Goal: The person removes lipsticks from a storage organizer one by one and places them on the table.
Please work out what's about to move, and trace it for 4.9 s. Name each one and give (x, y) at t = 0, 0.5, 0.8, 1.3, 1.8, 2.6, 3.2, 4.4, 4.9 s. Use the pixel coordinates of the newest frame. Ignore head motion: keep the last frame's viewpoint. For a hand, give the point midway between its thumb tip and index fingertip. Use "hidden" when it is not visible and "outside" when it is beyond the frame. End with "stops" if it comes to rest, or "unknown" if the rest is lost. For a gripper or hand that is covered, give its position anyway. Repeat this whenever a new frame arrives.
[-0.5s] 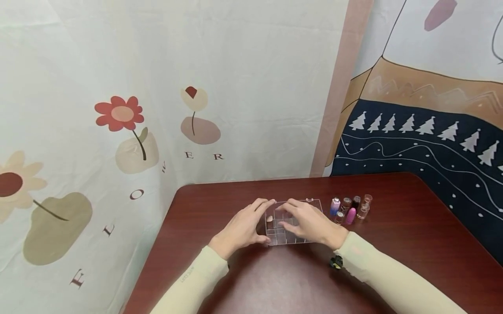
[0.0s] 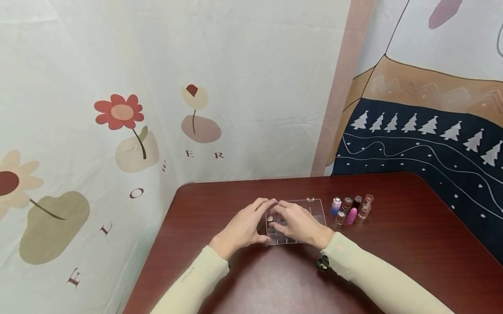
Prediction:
brown lipstick with shiny rose-gold cap: (270, 222) (270, 222) (270, 223) (272, 222) (274, 218) (290, 211) (325, 200) (370, 189) (377, 193)
right hand: (264, 221) (264, 222) (264, 222) (266, 221) (268, 217) (285, 210) (321, 199) (369, 188) (376, 190)

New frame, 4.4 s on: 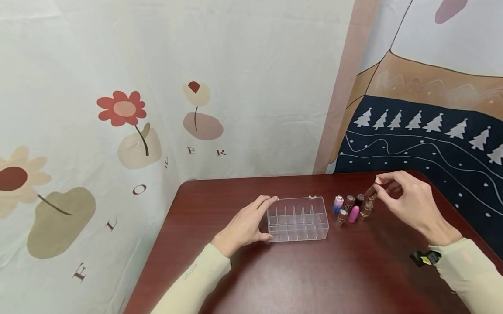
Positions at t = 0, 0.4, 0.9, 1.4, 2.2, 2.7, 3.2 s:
brown lipstick with shiny rose-gold cap: (373, 188) (380, 191) (383, 195) (382, 200) (378, 206) (377, 210) hidden
right hand: (372, 186) (379, 188) (381, 192) (380, 197) (376, 203) (374, 206) unknown

